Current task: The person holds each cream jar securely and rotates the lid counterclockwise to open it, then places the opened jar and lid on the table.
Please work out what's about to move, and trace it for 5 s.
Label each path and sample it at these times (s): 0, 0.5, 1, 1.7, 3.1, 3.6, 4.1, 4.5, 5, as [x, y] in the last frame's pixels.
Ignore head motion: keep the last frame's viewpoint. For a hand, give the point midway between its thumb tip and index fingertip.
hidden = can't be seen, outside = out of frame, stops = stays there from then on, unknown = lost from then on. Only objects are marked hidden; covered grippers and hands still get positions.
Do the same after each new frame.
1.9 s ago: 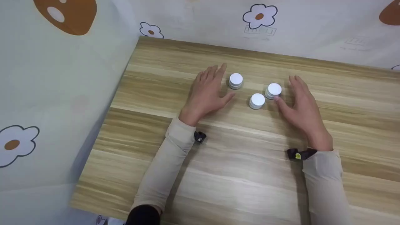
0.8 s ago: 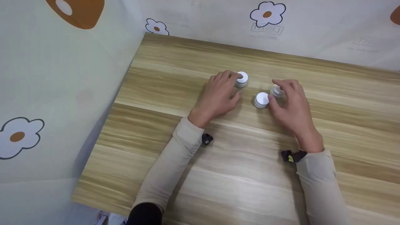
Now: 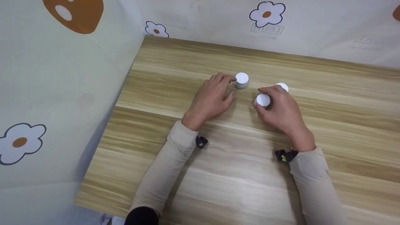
small cream jar: [262, 103] [257, 104] [248, 102] [246, 100] stops
round white jar lid: [263, 99] [259, 100] [254, 99] [253, 97] stops
left hand: [232, 88] [237, 92] [243, 99] [248, 101] stops
right hand: [256, 100] [253, 102] [247, 102] [246, 99] [249, 98] stops

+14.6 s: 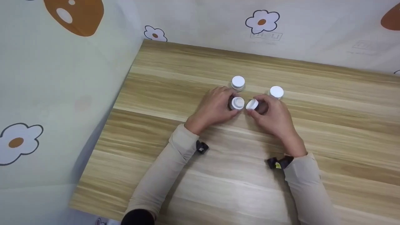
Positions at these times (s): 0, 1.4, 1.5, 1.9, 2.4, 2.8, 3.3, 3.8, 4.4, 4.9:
left hand: [236, 106] [236, 107] [235, 108] [231, 110] [222, 92] [224, 87] [225, 89] [231, 86] [222, 89] [230, 94]
right hand: [249, 107] [249, 110] [249, 110] [256, 105] [250, 85] [239, 81] [235, 86] [239, 86] [237, 90] [234, 92]

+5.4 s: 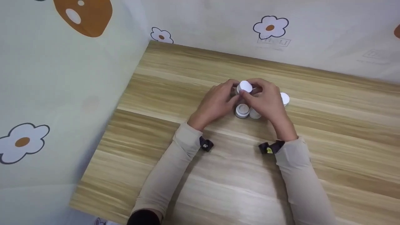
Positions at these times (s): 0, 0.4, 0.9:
round white jar lid: [246, 87] [247, 89] [251, 93]
left hand: [238, 91] [241, 93] [245, 98]

